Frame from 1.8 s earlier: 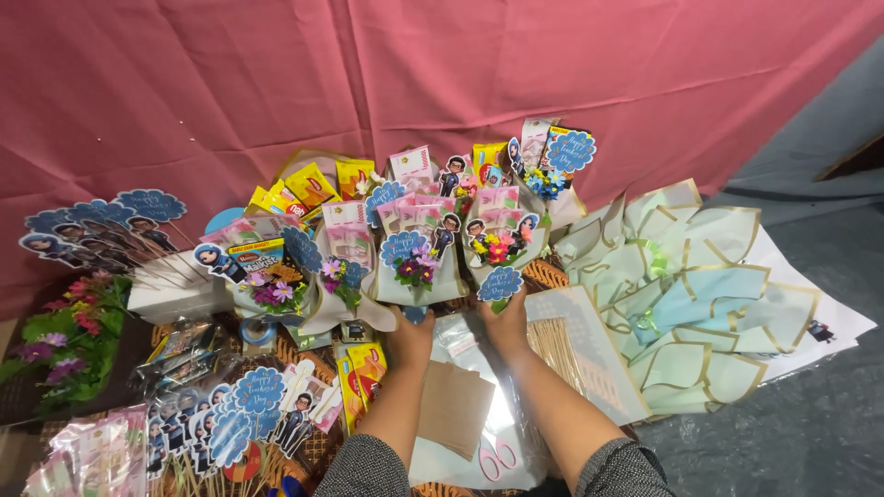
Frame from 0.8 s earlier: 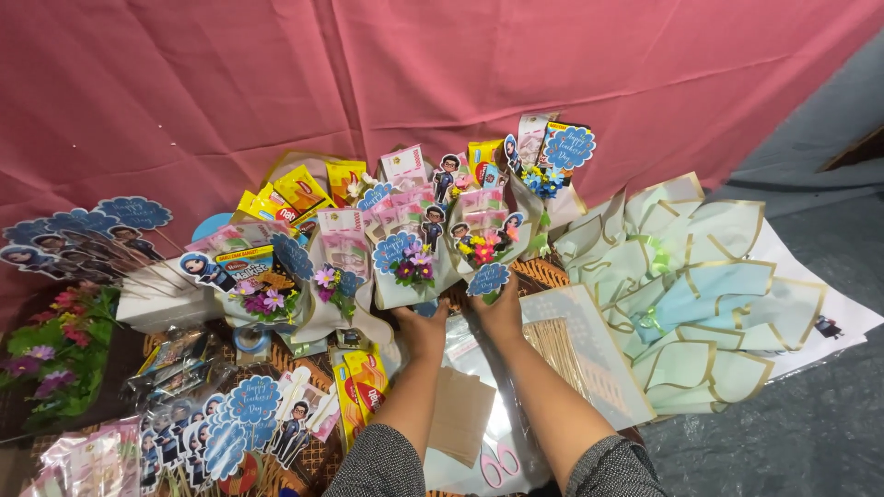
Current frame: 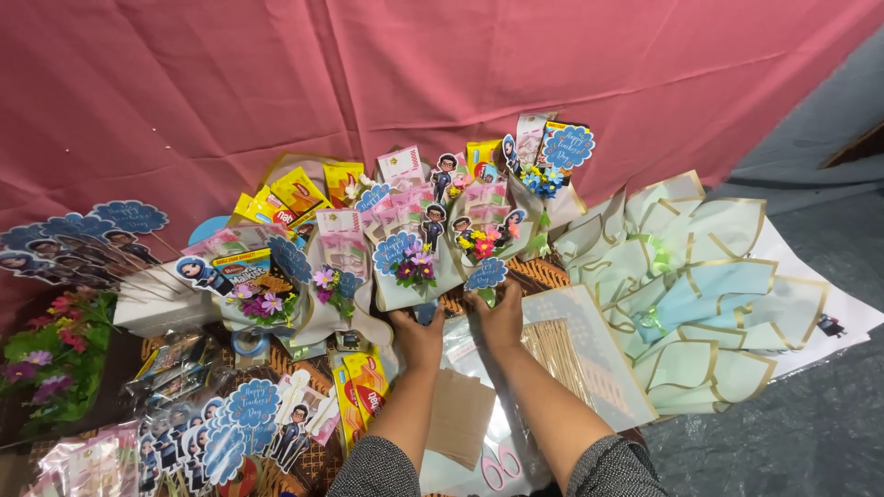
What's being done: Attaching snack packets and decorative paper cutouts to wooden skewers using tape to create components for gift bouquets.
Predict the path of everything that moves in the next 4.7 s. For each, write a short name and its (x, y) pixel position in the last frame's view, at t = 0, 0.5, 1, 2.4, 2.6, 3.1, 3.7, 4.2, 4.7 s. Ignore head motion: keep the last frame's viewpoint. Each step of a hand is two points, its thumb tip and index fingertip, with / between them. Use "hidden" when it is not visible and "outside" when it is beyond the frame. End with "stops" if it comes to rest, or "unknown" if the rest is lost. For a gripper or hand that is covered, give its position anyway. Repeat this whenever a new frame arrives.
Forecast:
blue tape dispenser: outside outside outside outside outside outside outside outside (379, 477)
left hand: (441, 309)/(405, 308) (439, 312)/(405, 308) (443, 315)/(408, 307) (430, 386)/(389, 351) (415, 456)/(382, 412) outside outside outside (212, 478)/(198, 475)
right hand: (469, 298)/(499, 283) (472, 300)/(503, 274) (472, 306)/(509, 269) (467, 323)/(519, 275) (475, 325)/(517, 287) (484, 324)/(511, 303) (508, 345)/(545, 322) outside (387, 486)/(400, 451)

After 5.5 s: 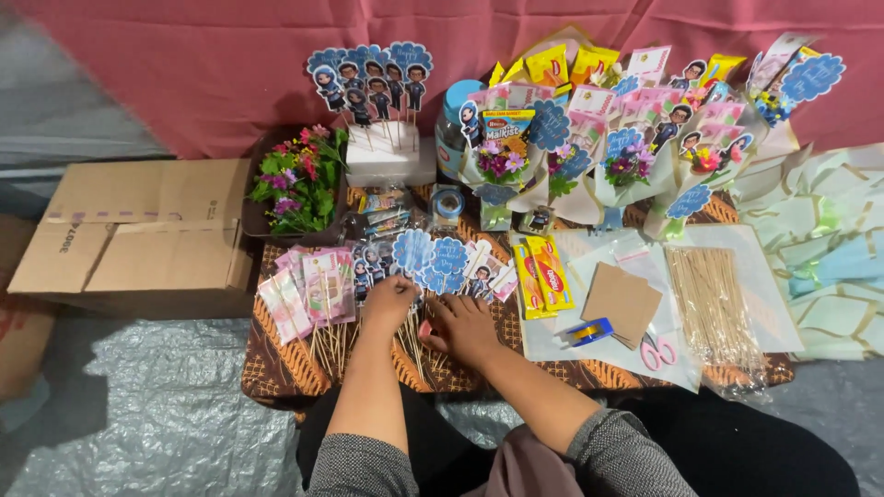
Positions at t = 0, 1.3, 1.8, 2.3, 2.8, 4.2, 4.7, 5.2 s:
red-orange ribbon spool: (427, 333) hidden hidden (515, 368) stops
left hand: (414, 289)/(412, 289) (440, 298)/(417, 301) (434, 298)/(423, 305) (458, 303)/(439, 300) (456, 318)/(441, 315) (466, 325)/(454, 300) (467, 312)/(449, 296) (478, 324)/(467, 295)
right hand: (424, 338)/(430, 300) (456, 323)/(455, 306) (466, 309)/(477, 304) (492, 303)/(498, 309) (488, 338)/(499, 336) (500, 316)/(513, 321) (485, 342)/(483, 342) (495, 299)/(506, 272)

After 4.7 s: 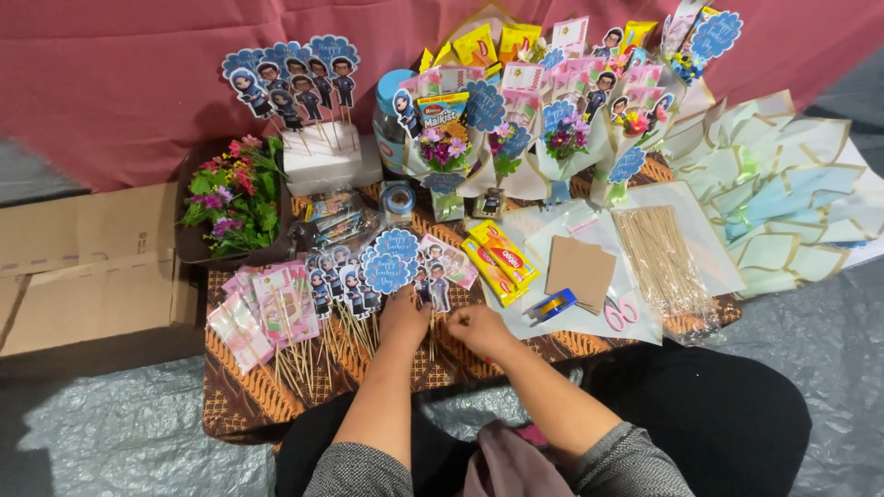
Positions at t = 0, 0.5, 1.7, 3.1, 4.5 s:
yellow Nabati snack packet: (504, 255) (506, 252) (520, 263) (506, 319) (494, 315)
pink banknote in plastic sleeve: (450, 262) (441, 255) (476, 265) stops
left hand: (428, 304)/(408, 291) (439, 312)/(425, 286) (456, 312)/(445, 286) (482, 317)/(471, 307) (498, 329)/(487, 310)
right hand: (451, 329)/(449, 329) (453, 286)/(458, 257) (564, 321)/(564, 295) (551, 322)/(536, 307) (684, 318)/(685, 319)

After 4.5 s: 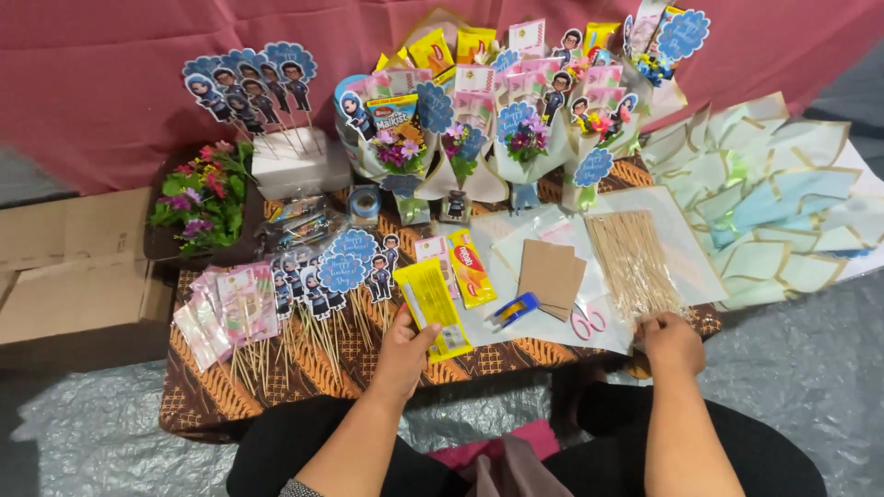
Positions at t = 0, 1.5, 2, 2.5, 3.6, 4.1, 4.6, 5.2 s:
yellow Nabati snack packet: (432, 311) (421, 310) (411, 315) (448, 332) (420, 328) (403, 309) (406, 310) (398, 307)
wooden skewer: hidden (499, 304) (478, 327) (408, 320) (473, 338) (421, 320) (429, 333) (427, 331)
left hand: (437, 325)/(431, 307) (403, 318)/(404, 308) (427, 343)/(427, 341) (447, 360)/(456, 351) (390, 304)/(388, 303) (399, 312)/(402, 307) (414, 322)/(407, 307) (409, 325)/(399, 307)
right hand: (651, 324)/(655, 325) (520, 297)/(510, 307) (497, 335)/(497, 346) (478, 364)/(484, 369) (456, 349)/(458, 353) (476, 358)/(461, 321) (456, 359)/(458, 361) (459, 358)/(456, 350)

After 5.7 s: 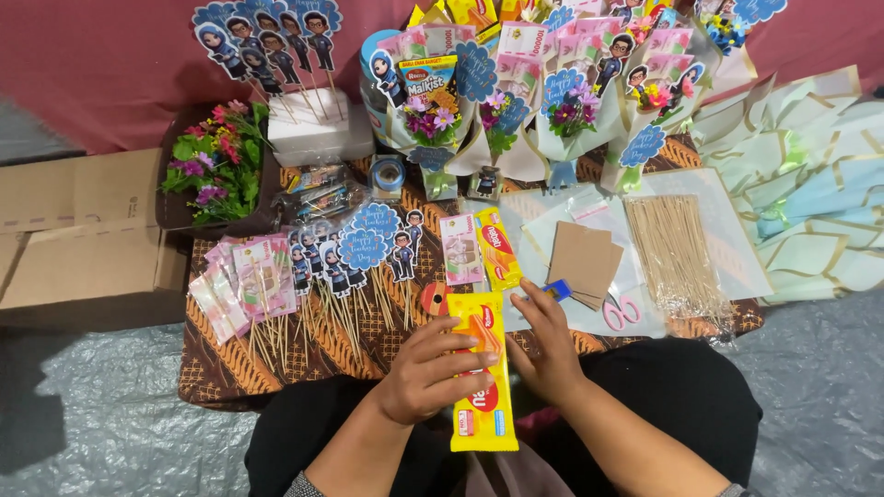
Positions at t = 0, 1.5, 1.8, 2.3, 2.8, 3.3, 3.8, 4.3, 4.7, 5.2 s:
yellow Nabati snack packet: (479, 371) (439, 302) (440, 302) (492, 335) (494, 337) (496, 332) (440, 286) stops
wooden skewer: hidden (455, 327) (456, 327) (488, 383) (493, 379) (496, 374) (457, 315) stops
left hand: (480, 385)/(486, 376) (444, 318)/(438, 298) (444, 317)/(438, 295) (493, 348)/(490, 324) (498, 356)/(494, 327) (504, 356)/(497, 326) (454, 305)/(436, 281) (458, 306)/(442, 282) (457, 306)/(443, 285) (450, 301)/(438, 284)
right hand: (507, 341)/(513, 297) (478, 358)/(475, 321) (478, 358)/(474, 324) (497, 312)/(494, 301) (496, 311)/(496, 305) (499, 305)/(497, 299) (473, 348)/(473, 346) (474, 349)/(471, 353) (470, 347)/(469, 353) (503, 324)/(507, 313)

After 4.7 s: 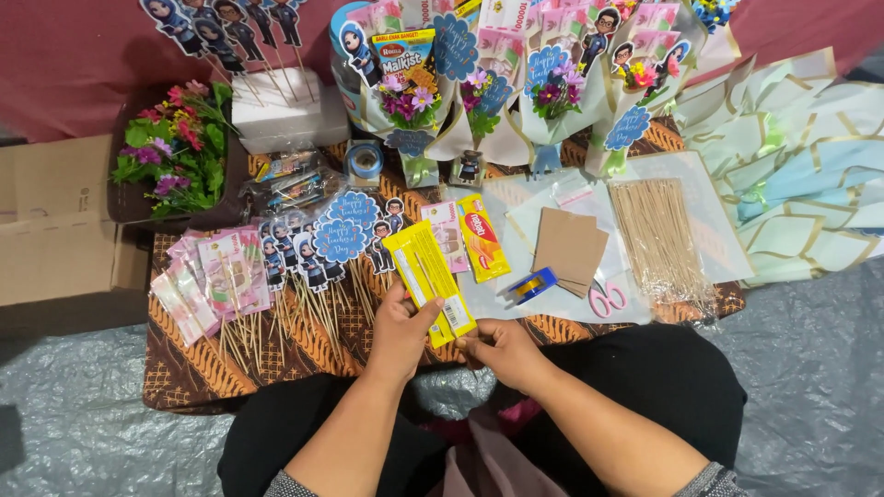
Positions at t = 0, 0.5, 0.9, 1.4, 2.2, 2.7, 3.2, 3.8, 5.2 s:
blue tape dispenser: (530, 286) (530, 286) (531, 299) (528, 294) (515, 340) (493, 324) (503, 326) hidden hidden
yellow Nabati snack packet: (430, 283) (424, 280) (413, 278) (401, 277) (416, 282) (438, 286) (464, 283) (476, 288) (478, 285)
wooden skewer: (445, 313) (440, 310) (432, 315) (421, 312) (431, 321) (449, 323) (468, 323) (478, 328) (484, 323)
left hand: (444, 302)/(428, 279) (436, 296)/(423, 278) (426, 293)/(411, 272) (413, 293)/(398, 269) (425, 299)/(414, 273) (443, 304)/(435, 281) (462, 301)/(460, 275) (477, 305)/(474, 283) (478, 299)/(472, 280)
right hand: (458, 343)/(457, 349) (491, 317)/(495, 306) (502, 314)/(526, 260) (516, 301)/(531, 264) (497, 339)/(493, 316) (472, 334)/(480, 310) (491, 339)/(490, 315) (482, 330)/(486, 323) (501, 345)/(504, 354)

